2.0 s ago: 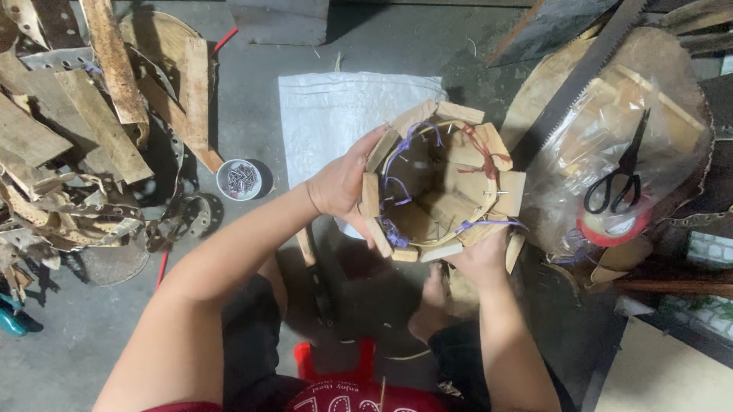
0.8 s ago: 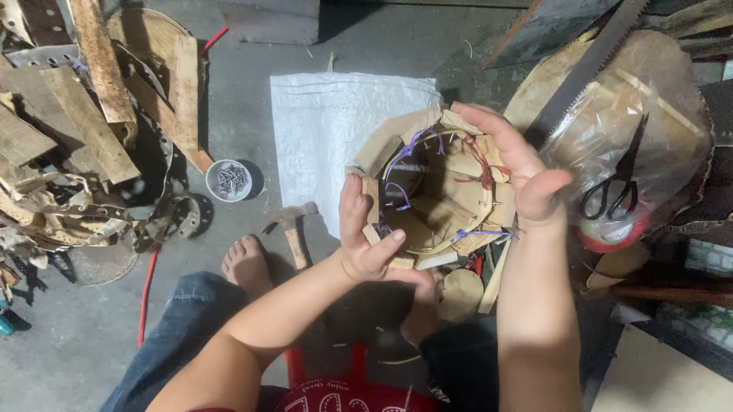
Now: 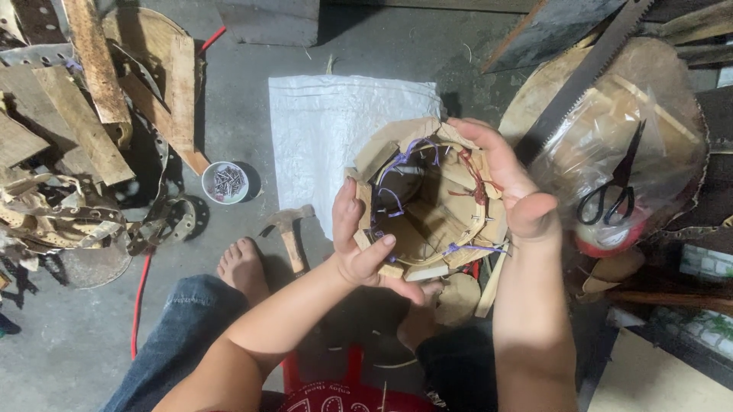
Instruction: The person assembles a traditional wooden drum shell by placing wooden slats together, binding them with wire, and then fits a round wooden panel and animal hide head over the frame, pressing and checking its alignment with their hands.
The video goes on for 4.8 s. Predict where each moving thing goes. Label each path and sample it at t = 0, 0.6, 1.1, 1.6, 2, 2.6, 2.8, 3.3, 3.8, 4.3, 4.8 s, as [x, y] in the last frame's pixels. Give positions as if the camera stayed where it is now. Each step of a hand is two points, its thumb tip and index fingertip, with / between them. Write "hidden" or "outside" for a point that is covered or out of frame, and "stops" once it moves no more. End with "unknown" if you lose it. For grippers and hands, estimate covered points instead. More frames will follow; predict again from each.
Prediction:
wooden slat drum shell: [428, 200] [429, 195] [416, 197] [418, 216] [419, 211] [423, 209] [422, 215] [422, 215] [422, 215] [422, 215] [418, 207]
left hand: [422, 299]/[399, 243] [436, 302]/[362, 257] [397, 293]/[323, 217] [377, 277]/[336, 188] [380, 262]/[343, 183] [337, 284]/[367, 172] [374, 296]/[418, 165] [379, 294]/[415, 165] [429, 310]/[448, 168] [412, 308]/[446, 199] [423, 289]/[419, 240]
right hand: [563, 215]/[450, 126] [595, 147]/[469, 98] [564, 168]/[452, 118] [557, 229]/[491, 149] [556, 227]/[492, 147] [559, 208]/[497, 135] [556, 225]/[495, 124] [516, 239]/[480, 133] [449, 243]/[459, 135] [479, 283]/[465, 199] [469, 265]/[452, 248]

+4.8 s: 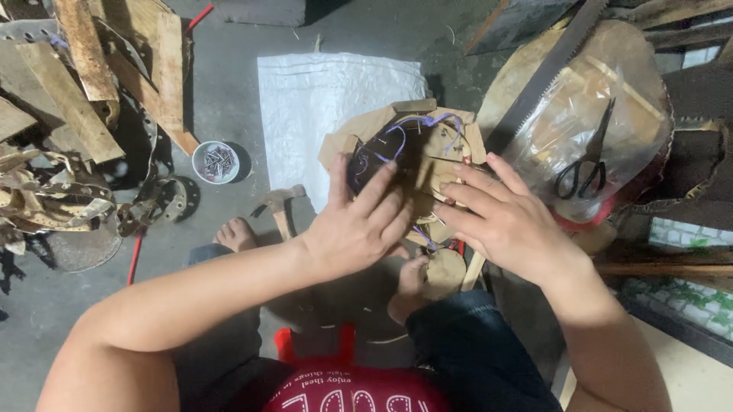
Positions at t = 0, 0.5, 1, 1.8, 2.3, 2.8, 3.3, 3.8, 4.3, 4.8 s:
left hand: [413, 248]/[409, 203] [396, 212]/[403, 207] [399, 213]/[400, 208] [374, 250]/[388, 183] [383, 212]/[359, 206] [383, 220]/[358, 205] [382, 218]/[361, 206] [376, 232]/[369, 201] [377, 223]/[369, 200] [375, 212]/[370, 199]
right hand: [454, 226]/[439, 210] [458, 211]/[441, 214] [477, 224]/[482, 192] [429, 241]/[416, 211] [410, 237]/[414, 211] [412, 245]/[432, 221] stops

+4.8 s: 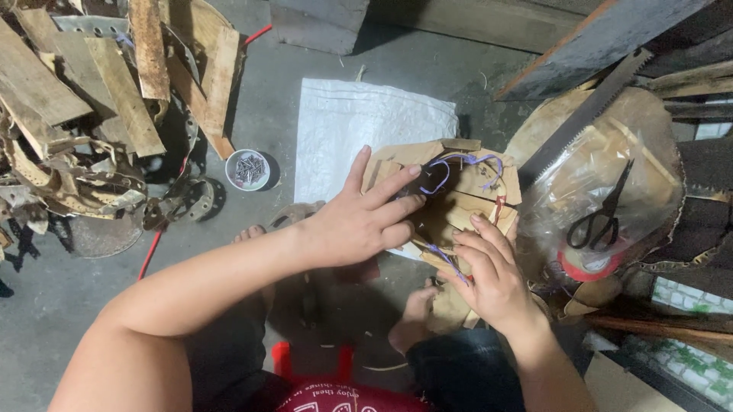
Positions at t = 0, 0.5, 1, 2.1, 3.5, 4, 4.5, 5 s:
wooden slat drum shell: [447, 206] [445, 204] [444, 205] [434, 207] [435, 211] [428, 211] stops
left hand: [411, 238]/[406, 225] [409, 240]/[405, 226] [409, 243]/[406, 225] [400, 244]/[400, 232] [308, 260]/[318, 220] [319, 239]/[366, 276] [305, 326]/[339, 304] [312, 234]/[322, 164]
right hand: [438, 271]/[457, 247] [435, 271]/[456, 248] [437, 269]/[456, 247] [431, 274]/[446, 247] [432, 281]/[449, 246] [308, 385]/[309, 349] [327, 276]/[297, 257] [519, 258]/[546, 189]

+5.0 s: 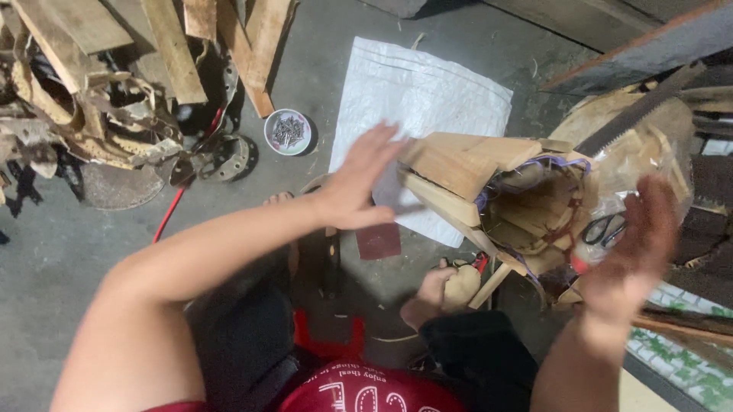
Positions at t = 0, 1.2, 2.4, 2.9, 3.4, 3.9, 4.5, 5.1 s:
wooden slat drum shell: [504, 204] [516, 198] [537, 203] stops
hand saw: [636, 112] [636, 112] [636, 112] [636, 112] [636, 112] [636, 112] [678, 204] [634, 250]
left hand: [394, 214]/[407, 141] [500, 155]/[513, 137] [508, 195]/[530, 150] [304, 372]/[320, 346] [350, 356]/[360, 343] [343, 357]/[361, 339] [328, 382]/[347, 339] [355, 362]/[369, 335]
right hand: [626, 260]/[655, 195] [583, 185]/[577, 145] [698, 239]/[682, 234] [536, 222]/[533, 215] [493, 212]/[523, 213] [501, 225]/[514, 220] [516, 248]/[537, 246] [513, 269]/[523, 273]

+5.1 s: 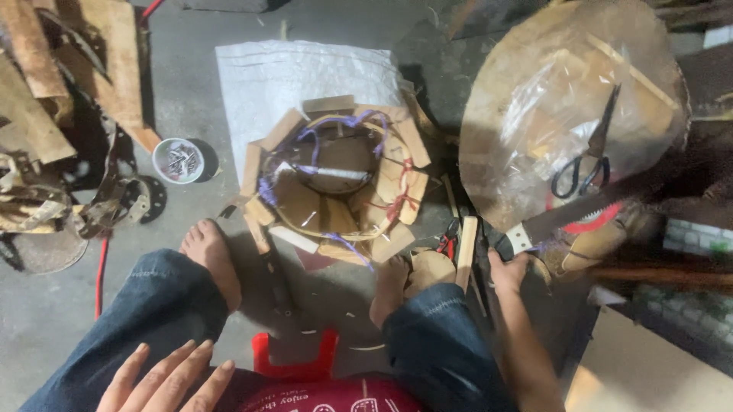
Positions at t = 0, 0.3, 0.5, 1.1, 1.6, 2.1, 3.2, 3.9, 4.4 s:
hand saw: [596, 204] [590, 204] [594, 205] [577, 212] stops
thin dark bamboo strip: [451, 199] [451, 199] [451, 199] [451, 199] [451, 199] hidden [438, 244] [432, 258] [432, 258]
narrow loose wooden slat: [465, 252] [465, 252] [465, 252] [465, 252] [465, 252] [465, 252] [456, 264] [450, 256] [450, 256]
left hand: [217, 394]/[235, 360] outside/[243, 365] [226, 410]/[243, 363] [218, 388]/[235, 364] [222, 403]/[240, 365] [223, 407]/[240, 366] [230, 408]/[241, 359] [221, 403]/[234, 358] [176, 294]/[204, 208]
right hand: [494, 250]/[510, 252] [491, 250]/[512, 255] [505, 234]/[518, 240] [507, 174]/[519, 151] [620, 150]/[619, 140] [462, 218]/[465, 211] [439, 199]/[436, 197] [448, 181]/[430, 177] [495, 198]/[480, 141]

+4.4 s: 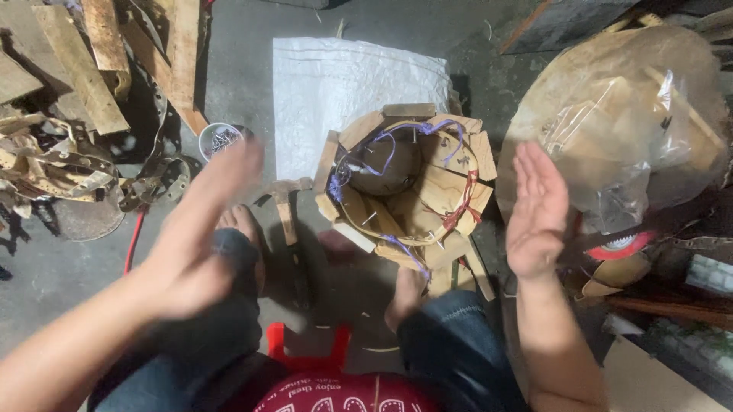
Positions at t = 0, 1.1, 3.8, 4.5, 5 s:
round yellow hide drum head: hidden hidden hidden [673, 217] [422, 180]
left hand: [237, 282]/[266, 200] [147, 282]/[160, 249] [196, 312]/[190, 266] [340, 293]/[357, 236] [327, 195]/[328, 157]
right hand: [544, 216]/[535, 158] [715, 247]/[695, 246] [655, 284]/[657, 286] outside [512, 190]/[523, 170]

